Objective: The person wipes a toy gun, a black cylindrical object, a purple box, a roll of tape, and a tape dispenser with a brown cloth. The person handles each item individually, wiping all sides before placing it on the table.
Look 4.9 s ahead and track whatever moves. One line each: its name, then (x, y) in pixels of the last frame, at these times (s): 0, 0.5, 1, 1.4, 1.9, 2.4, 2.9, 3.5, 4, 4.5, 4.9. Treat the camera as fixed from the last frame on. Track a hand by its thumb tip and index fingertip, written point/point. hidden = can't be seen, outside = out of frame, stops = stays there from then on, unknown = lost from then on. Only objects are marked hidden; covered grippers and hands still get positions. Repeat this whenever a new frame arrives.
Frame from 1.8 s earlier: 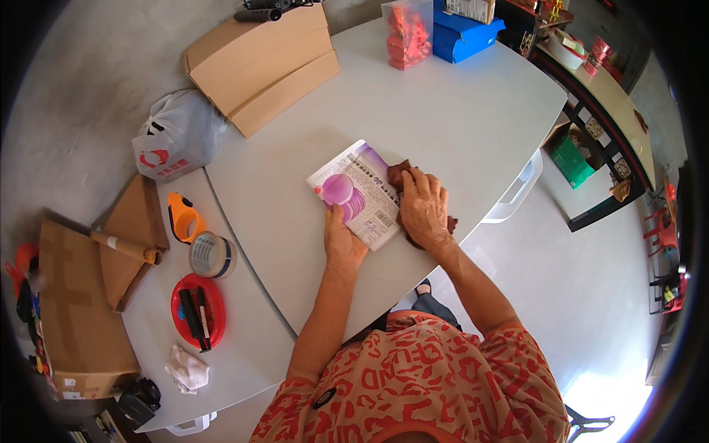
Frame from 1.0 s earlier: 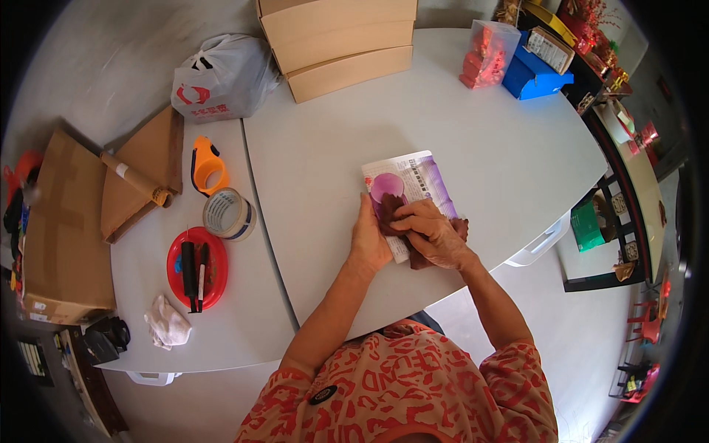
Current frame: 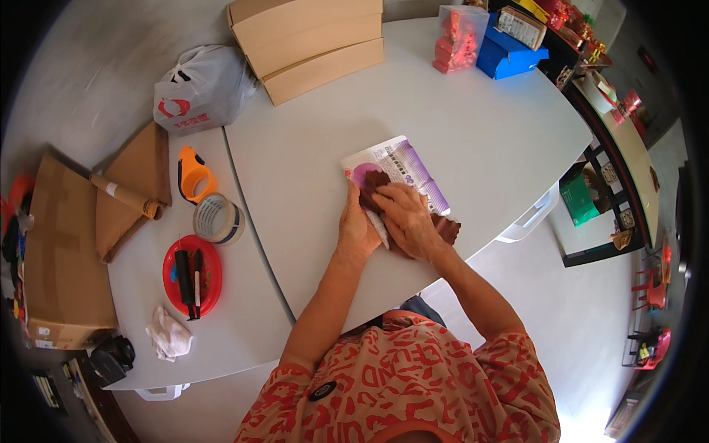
purple and white flat box: (394, 186) (387, 188) (383, 189) (403, 203) (410, 209) (407, 217) (408, 216) (436, 218) (440, 213) (439, 224) (445, 205)
brown cloth: (383, 199) (441, 194) (428, 187) (402, 209) (426, 179) (389, 190) (412, 193) (429, 203) (454, 230) (443, 183) (432, 229)
left hand: (358, 181)/(377, 172) (363, 185)/(368, 169) (361, 188)/(364, 172) (380, 198)/(386, 179) (385, 204)/(391, 188) (387, 202)/(392, 183) (391, 209)/(397, 188) (419, 211)/(425, 190) (423, 204)/(429, 187) (425, 202)/(432, 187) (417, 195)/(425, 184)
right hand: (389, 216)/(376, 199) (450, 196)/(440, 179) (434, 192)/(429, 177) (397, 209)/(388, 199) (423, 163)/(411, 156) (385, 181)/(377, 172) (415, 196)/(410, 187) (433, 213)/(429, 201) (462, 247)/(456, 237) (447, 195)/(442, 183) (436, 253)/(429, 240)

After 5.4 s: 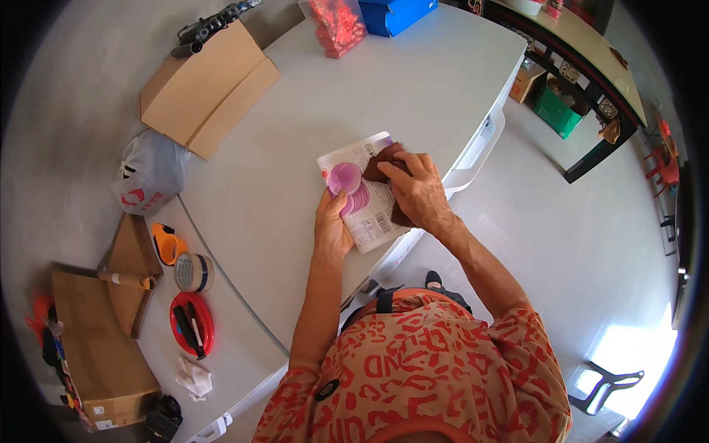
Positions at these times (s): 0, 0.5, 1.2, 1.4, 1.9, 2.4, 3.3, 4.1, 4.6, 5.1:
purple and white flat box: (366, 193) (371, 190) (345, 166) (358, 134) (369, 201) (372, 198) (360, 196) (372, 192) (369, 202) (367, 203)
brown cloth: (388, 169) (398, 216) (444, 219) (471, 201) (397, 198) (402, 181) (383, 190) (394, 160) (359, 180) (352, 174)
left hand: (346, 186)/(350, 171) (343, 185)/(348, 169) (311, 174)/(313, 151) (343, 181)/(342, 151) (386, 240)/(398, 224) (388, 236)/(397, 221) (361, 238)/(368, 219) (396, 251)/(393, 230) (394, 253)/(396, 235) (396, 250)/(399, 231)
right hand: (398, 184)/(386, 166) (410, 230)/(396, 217) (455, 223)/(446, 210) (481, 201)/(475, 188) (406, 218)/(397, 199) (420, 191)/(405, 174) (398, 208)/(383, 195) (392, 140)/(382, 134) (372, 191)/(359, 181) (374, 189)/(357, 182)

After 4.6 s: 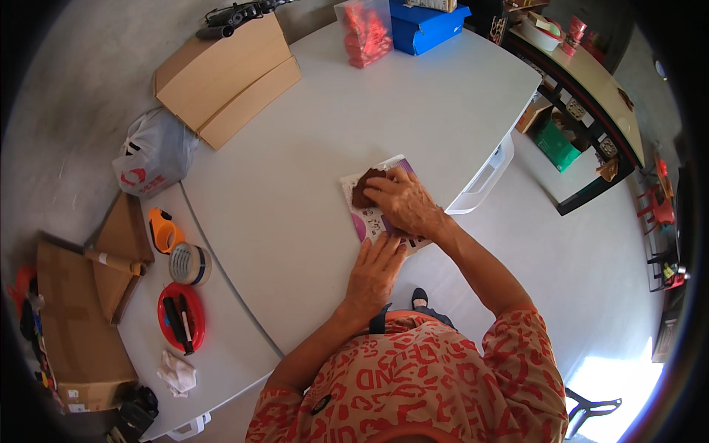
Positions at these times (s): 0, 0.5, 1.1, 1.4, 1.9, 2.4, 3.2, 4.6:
purple and white flat box: (379, 213) (378, 214) (382, 223) (386, 188) (377, 217) (382, 207) (379, 224) (379, 208)
brown cloth: (371, 190) (369, 184) (355, 190) (373, 218) (375, 192) (391, 166) (380, 193) (428, 222)
left hand: (398, 265)/(402, 248) (401, 263)/(406, 245) (401, 262)/(404, 247) (401, 263)/(403, 250) (400, 263)/(404, 247) (402, 266)/(403, 246) (354, 185)/(345, 191) (344, 182)/(343, 181)
right hand: (383, 202)/(371, 191) (388, 201)/(373, 192) (373, 202)/(357, 194) (391, 228)/(377, 222) (388, 209)/(377, 199) (397, 181)/(392, 170) (390, 215)/(379, 205) (431, 198)/(424, 181)

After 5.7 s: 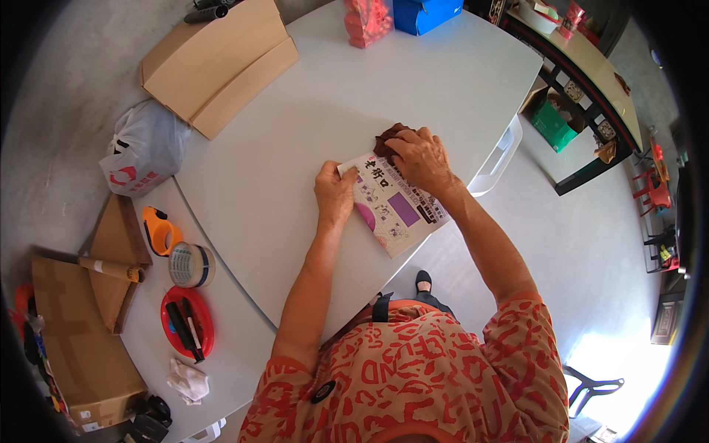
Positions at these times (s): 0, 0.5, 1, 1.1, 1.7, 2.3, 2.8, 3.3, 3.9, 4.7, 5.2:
purple and white flat box: (393, 199) (396, 190) (391, 196) (391, 198) (381, 199) (400, 182) (387, 184) (361, 185) (368, 202) (315, 131) (352, 86)
brown cloth: (392, 142) (378, 176) (422, 207) (422, 169) (413, 182) (412, 198) (450, 140) (374, 188) (333, 166) (391, 177) (400, 175)
left hand: (354, 167)/(351, 167) (352, 166)/(349, 167) (351, 167)/(348, 164) (350, 168)/(347, 164) (350, 167)/(347, 167) (353, 173)/(344, 162) (369, 176)/(373, 168) (350, 185)/(356, 178) (346, 191)/(346, 188) (299, 156)/(298, 151) (324, 127)/(323, 121)
right hand: (400, 152)/(391, 147) (378, 206)/(365, 193) (432, 224)/(423, 214) (429, 200)/(419, 184) (417, 209)/(408, 195) (417, 226)/(408, 211) (439, 172)/(453, 144) (376, 217)/(363, 202) (340, 187)/(329, 179) (407, 203)/(388, 191) (398, 112)/(386, 102)

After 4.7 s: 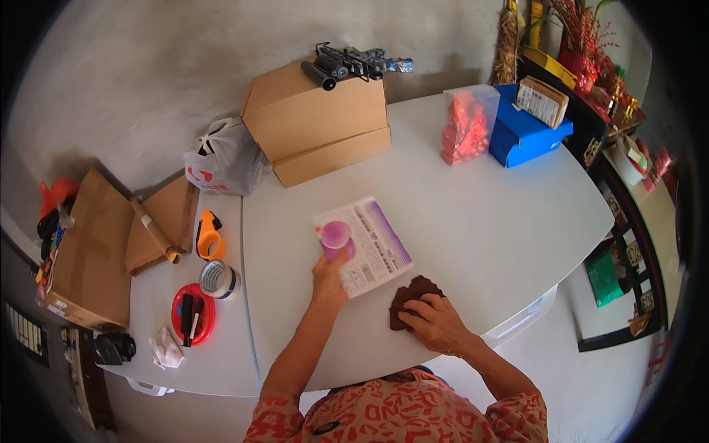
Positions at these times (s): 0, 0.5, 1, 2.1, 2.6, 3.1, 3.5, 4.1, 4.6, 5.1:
purple and white flat box: (362, 246) (396, 234) (429, 173) (471, 152) (475, 206) (416, 171) stops
brown cloth: (413, 301) (419, 305) (419, 305) (419, 305) (419, 305) (419, 305) (419, 305) (410, 299) (396, 307) (379, 289)
tape roll with blue stripe: (219, 279) (219, 279) (219, 279) (219, 279) (219, 279) (219, 279) (219, 279) (219, 279) (246, 267) (351, 296)
left hand: (348, 248)/(350, 241) (375, 242)/(379, 233) (406, 175)/(402, 173) (446, 144)/(446, 139) (453, 198)/(451, 189) (397, 170)/(391, 163) (400, 167)/(371, 163) (278, 251)/(262, 239) (258, 283)/(256, 277) (351, 311)/(358, 293)
right hand: (413, 329)/(403, 314) (442, 257)/(441, 235) (456, 265)/(457, 254) (456, 275)/(458, 262) (497, 269)/(495, 256) (491, 275)/(490, 261) (488, 276)/(488, 262) (408, 311)/(404, 291) (394, 315)/(386, 303) (381, 292)/(382, 277)

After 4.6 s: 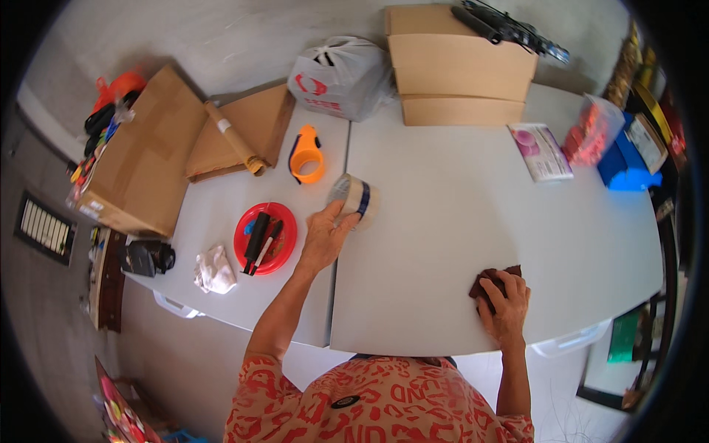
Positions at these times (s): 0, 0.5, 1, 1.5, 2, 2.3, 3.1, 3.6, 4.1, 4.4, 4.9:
brown cloth: (492, 285) (500, 264) (502, 268) (500, 264) (479, 274) (501, 281) (498, 295) (485, 333) (521, 345) (531, 377) (554, 374)
tape roll with blue stripe: (353, 199) (476, 263) (481, 264) (477, 262) (469, 283) (481, 285) (480, 297) (476, 320) (496, 350) (519, 367) (549, 374)
left hand: (359, 220)/(356, 213) (463, 278)/(472, 260) (468, 283)/(477, 265) (464, 262)/(469, 263) (466, 286)/(469, 282) (466, 299)/(470, 291) (459, 308)/(472, 293) (453, 335)/(459, 325) (462, 349)/(471, 336) (496, 362)/(515, 344) (521, 351)/(540, 339)
right hand: (488, 293)/(488, 278) (503, 267)/(512, 253) (511, 259)/(507, 251) (507, 258)/(502, 250) (484, 280)/(484, 270) (505, 276)/(504, 260) (507, 291)/(498, 276) (485, 348)/(498, 327) (533, 344)/(528, 320) (520, 398)/(538, 377) (571, 373)/(566, 343)

